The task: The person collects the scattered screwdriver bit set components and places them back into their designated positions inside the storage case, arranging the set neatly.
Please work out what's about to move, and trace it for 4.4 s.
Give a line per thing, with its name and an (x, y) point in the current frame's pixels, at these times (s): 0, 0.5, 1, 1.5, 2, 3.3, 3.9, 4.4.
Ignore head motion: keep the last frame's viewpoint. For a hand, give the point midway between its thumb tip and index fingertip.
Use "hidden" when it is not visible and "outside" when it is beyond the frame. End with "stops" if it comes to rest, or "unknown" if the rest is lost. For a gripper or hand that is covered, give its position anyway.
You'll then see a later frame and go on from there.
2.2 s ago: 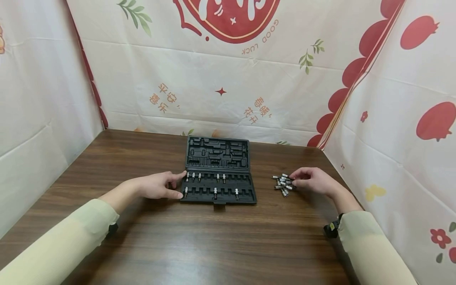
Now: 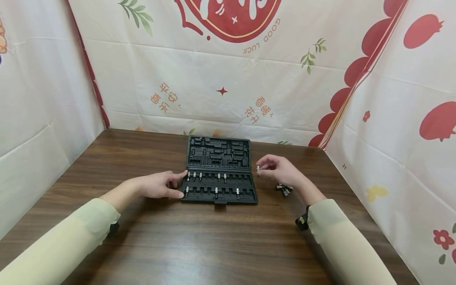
silver screwdriver bit socket: (258, 169) (229, 168) (217, 169) (211, 174) (207, 175) stops
right hand: (265, 169) (236, 169) (223, 170) (218, 174) (214, 175) (214, 170) stops

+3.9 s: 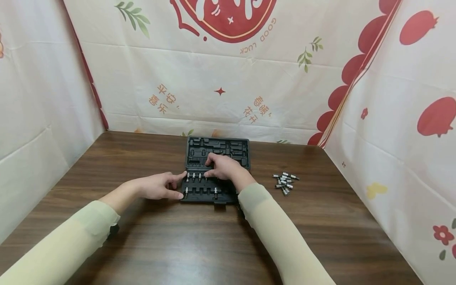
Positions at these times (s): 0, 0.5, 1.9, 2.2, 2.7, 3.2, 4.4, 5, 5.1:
right hand: (212, 170) (213, 169) (219, 174) (219, 175) (224, 170) (254, 170) (302, 175) stops

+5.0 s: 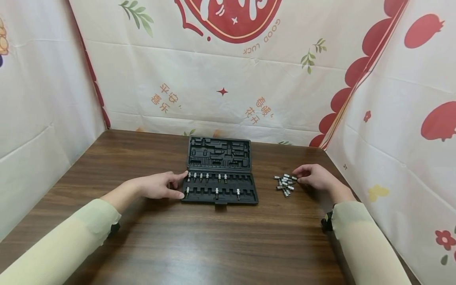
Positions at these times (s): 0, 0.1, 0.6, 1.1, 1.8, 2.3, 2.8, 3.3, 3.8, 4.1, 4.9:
silver screwdriver bit socket: (295, 178) (295, 178) (302, 177) (294, 168) (271, 168) (251, 167) (231, 168) (219, 171) (216, 174) stops
right hand: (303, 178) (303, 178) (308, 177) (299, 169) (277, 167) (258, 166) (238, 167) (225, 172) (223, 175) stops

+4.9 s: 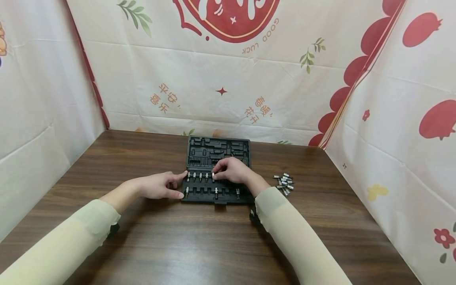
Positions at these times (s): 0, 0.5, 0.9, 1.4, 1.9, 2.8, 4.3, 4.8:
silver screwdriver bit socket: (290, 187) (290, 187) (290, 187) (290, 187) (290, 187) hidden (293, 188) (295, 179)
right hand: (220, 176) (220, 176) (221, 175) (221, 175) (227, 172) (265, 169) (303, 190) (303, 179)

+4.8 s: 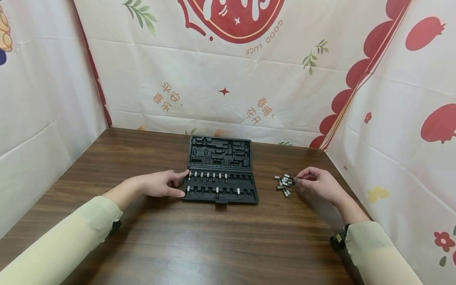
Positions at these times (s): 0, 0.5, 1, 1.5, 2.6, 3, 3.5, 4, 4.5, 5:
silver screwdriver bit socket: (296, 180) (284, 174) (266, 171) (245, 170) (232, 175) stops
right hand: (304, 180) (291, 172) (273, 172) (252, 169) (239, 176) (239, 170) stops

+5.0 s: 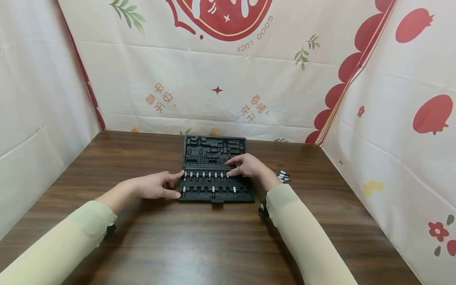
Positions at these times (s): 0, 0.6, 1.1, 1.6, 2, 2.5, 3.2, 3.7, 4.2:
silver screwdriver bit socket: (283, 173) (283, 173) (283, 173) (283, 172) (283, 172) (284, 164) (260, 163) (242, 167) (234, 173)
right hand: (234, 169) (258, 164) (285, 168) (292, 171) (291, 172) (290, 164) (267, 161) (248, 167) (241, 172)

